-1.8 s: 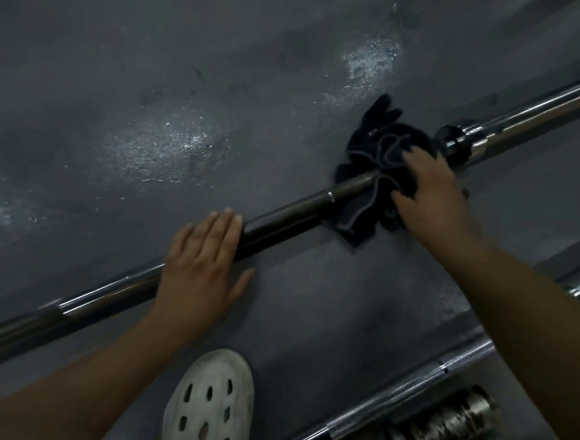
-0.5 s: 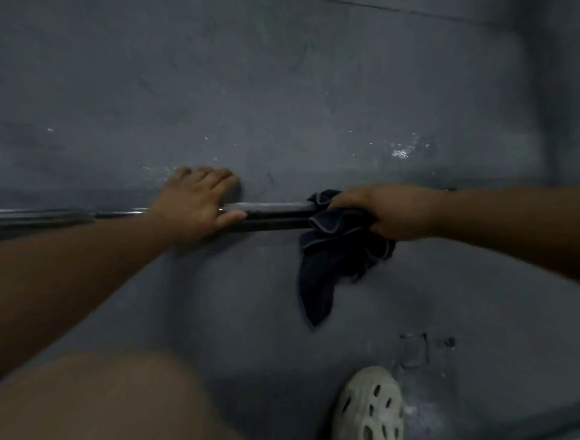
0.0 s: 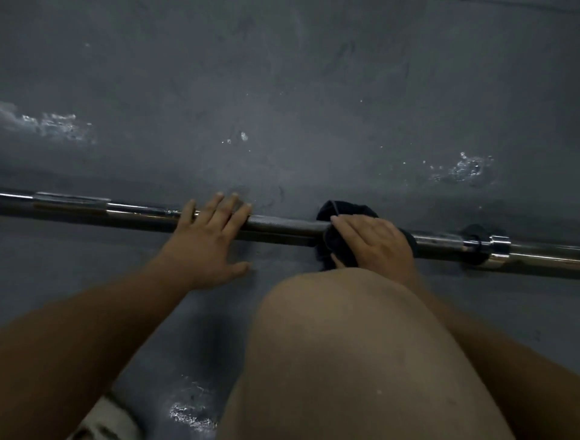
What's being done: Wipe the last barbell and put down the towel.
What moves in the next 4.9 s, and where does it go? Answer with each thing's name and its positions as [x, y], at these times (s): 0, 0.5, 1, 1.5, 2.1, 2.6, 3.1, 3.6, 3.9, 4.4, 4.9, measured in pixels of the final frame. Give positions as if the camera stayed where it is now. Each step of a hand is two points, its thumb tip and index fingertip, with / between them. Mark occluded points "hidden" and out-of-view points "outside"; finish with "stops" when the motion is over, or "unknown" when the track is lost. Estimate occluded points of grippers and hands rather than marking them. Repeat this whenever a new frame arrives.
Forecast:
chrome barbell: [263, 224] [254, 176] [228, 180] [217, 175] [271, 205] [297, 199] [295, 187] [309, 183] [303, 182] [227, 176] [236, 179]
dark navy towel: [343, 231] [298, 226] [288, 226] [278, 226] [318, 232] [357, 236] [356, 226] [360, 230] [355, 216] [358, 208] [342, 195]
left hand: [252, 265]/[245, 205] [256, 197]/[249, 129] [233, 216]/[219, 151] [223, 211]/[214, 152] [254, 229]/[249, 191] [281, 208]/[273, 199] [282, 197]/[279, 187] [302, 194]/[293, 185] [304, 192]/[291, 183] [291, 187]/[289, 179] [287, 203]/[293, 177]
right hand: [336, 251]/[338, 218] [291, 191]/[297, 165] [269, 198]/[266, 162] [235, 182]/[233, 151] [302, 214]/[298, 187] [358, 204]/[354, 177] [355, 195]/[366, 180] [363, 175]/[374, 176] [353, 202]/[373, 167] [365, 190]/[368, 182] [374, 189]/[410, 147]

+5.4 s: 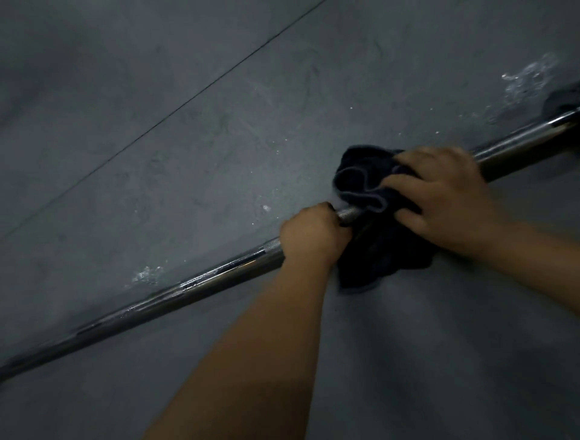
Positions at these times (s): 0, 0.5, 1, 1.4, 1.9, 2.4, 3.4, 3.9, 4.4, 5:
chrome barbell: [270, 251] [271, 252] [343, 213] [345, 224] [368, 215] [366, 216] [385, 211] [398, 237] [354, 265] [376, 242]
dark navy towel: [382, 216] [481, 154] [446, 140] [456, 151] [434, 180] outside [501, 150] [469, 167] [430, 200] [488, 177]
left hand: [344, 224]/[329, 218] [338, 237]/[324, 223] [337, 227]/[325, 216] [340, 241]/[323, 229] [342, 255]/[324, 226] [345, 259]/[326, 225] [345, 269]/[326, 230] [373, 309]/[332, 250] [337, 284]/[325, 270] [336, 273]/[315, 256]
right hand: [396, 208]/[390, 179] [397, 177]/[390, 157] [396, 190]/[387, 169] [446, 165]/[472, 148] [463, 212]/[477, 141] outside [555, 127]/[564, 80] [475, 224]/[477, 178] [405, 272]/[376, 244] [526, 179]/[524, 115]

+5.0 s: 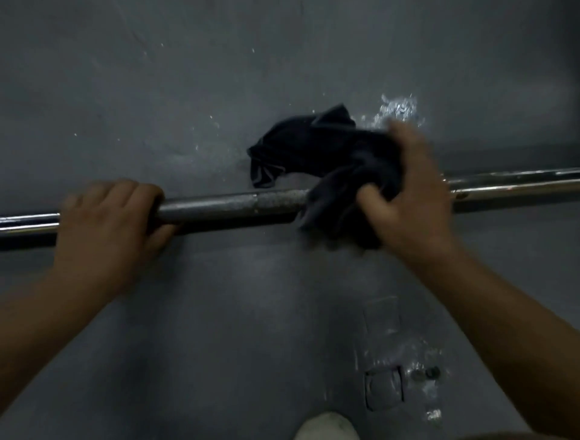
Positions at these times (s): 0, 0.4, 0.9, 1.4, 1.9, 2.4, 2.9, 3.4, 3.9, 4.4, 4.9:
chrome barbell: [231, 206] [175, 173] [201, 168] [141, 174] [73, 188] [91, 183] outside outside outside outside outside
dark navy towel: [340, 172] [247, 174] [313, 155] [289, 159] [134, 149] outside outside outside outside [10, 148] outside
left hand: [174, 227]/[154, 202] [180, 187]/[151, 172] [186, 188]/[154, 162] outside outside outside outside outside outside outside outside
right hand: [363, 184]/[381, 128] [280, 159]/[268, 109] [355, 159]/[358, 91] [310, 159]/[306, 127] [141, 189]/[157, 159] outside [12, 163]/[9, 92] outside outside [42, 148]/[45, 90] outside

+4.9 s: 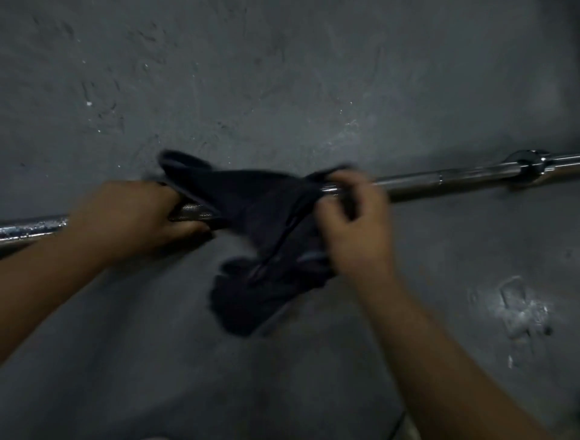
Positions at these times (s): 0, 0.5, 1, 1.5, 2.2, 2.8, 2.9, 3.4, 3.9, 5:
chrome barbell: [199, 212] [182, 204] [233, 177] [229, 170] [209, 195] [169, 201] [97, 184] [124, 171] [125, 171] [215, 145]
dark navy towel: [267, 236] [267, 225] [237, 246] [270, 224] [336, 158] [272, 177] [177, 173] [219, 147] [213, 155] [141, 129]
left hand: [201, 222]/[183, 204] [213, 220]/[196, 210] [209, 200]/[183, 184] [199, 191]/[182, 174] [178, 221]/[172, 192] [114, 219]/[79, 206] [105, 195]/[78, 185] [114, 184]/[86, 158] outside/[9, 173] [53, 201]/[11, 139]
right hand: [327, 200]/[329, 174] [313, 229]/[317, 203] [248, 238]/[247, 216] [301, 207]/[294, 174] [339, 165]/[342, 141] [256, 201]/[248, 169] [138, 203]/[120, 169] [169, 182]/[142, 136] [204, 181]/[182, 123] [34, 154]/[35, 129]

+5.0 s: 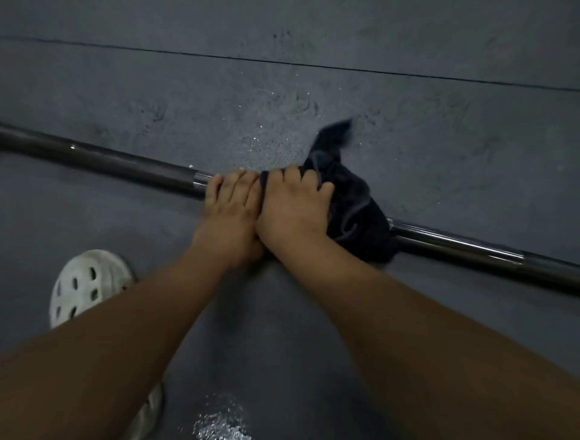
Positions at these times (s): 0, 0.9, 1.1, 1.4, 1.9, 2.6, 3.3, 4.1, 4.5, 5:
chrome barbell: [399, 230] [299, 174] [272, 191] [246, 216] [264, 189] [253, 179] [315, 144] [281, 107] [298, 97] [278, 137]
dark navy towel: [344, 200] [361, 173] [328, 190] [296, 213] [335, 204] [336, 162] [250, 126] [352, 137] [355, 138] [353, 167]
left hand: [264, 233]/[257, 181] [260, 185]/[271, 145] [220, 184]/[208, 161] [190, 243]/[198, 194] [203, 200]/[203, 133] [207, 199]/[223, 125] [207, 149]/[235, 84] [206, 119]/[223, 70] [216, 108]/[234, 56] [182, 163]/[210, 119]
right hand: [270, 200]/[275, 180] [390, 214]/[380, 165] [312, 233]/[316, 192] [317, 247]/[309, 233] [356, 221]/[340, 188] [298, 178]/[318, 159] [245, 160]/[256, 125] [346, 145]/[373, 142] [366, 108]/[420, 112] [376, 143]/[398, 144]

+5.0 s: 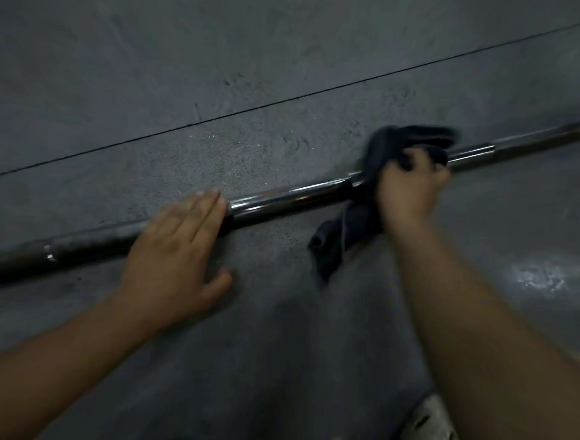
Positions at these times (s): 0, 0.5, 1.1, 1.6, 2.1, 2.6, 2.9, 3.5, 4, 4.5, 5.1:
chrome barbell: [313, 194] [369, 216] [360, 248] [383, 251] [326, 191] [215, 168] [298, 162] [230, 170] [200, 221] [21, 319] outside
dark navy towel: [373, 186] [295, 219] [280, 235] [318, 236] [278, 212] [279, 176] [221, 145] [124, 170] [99, 240] [87, 298] [97, 368]
left hand: [226, 271]/[220, 207] [241, 240]/[233, 196] [248, 314]/[249, 254] [263, 322]/[256, 261] [217, 222]/[203, 169] [199, 199]/[185, 150] [195, 213]/[183, 166] [85, 212]/[50, 198] outside [20, 363]/outside outside
right hand: [394, 161]/[403, 152] [293, 223]/[308, 215] [255, 277]/[263, 267] [308, 267]/[303, 244] [252, 278]/[254, 265] [287, 208]/[281, 173] [209, 176]/[239, 150] [115, 217]/[127, 143] [92, 287]/[78, 200] [92, 343]/[59, 272] [104, 402]/[30, 388]

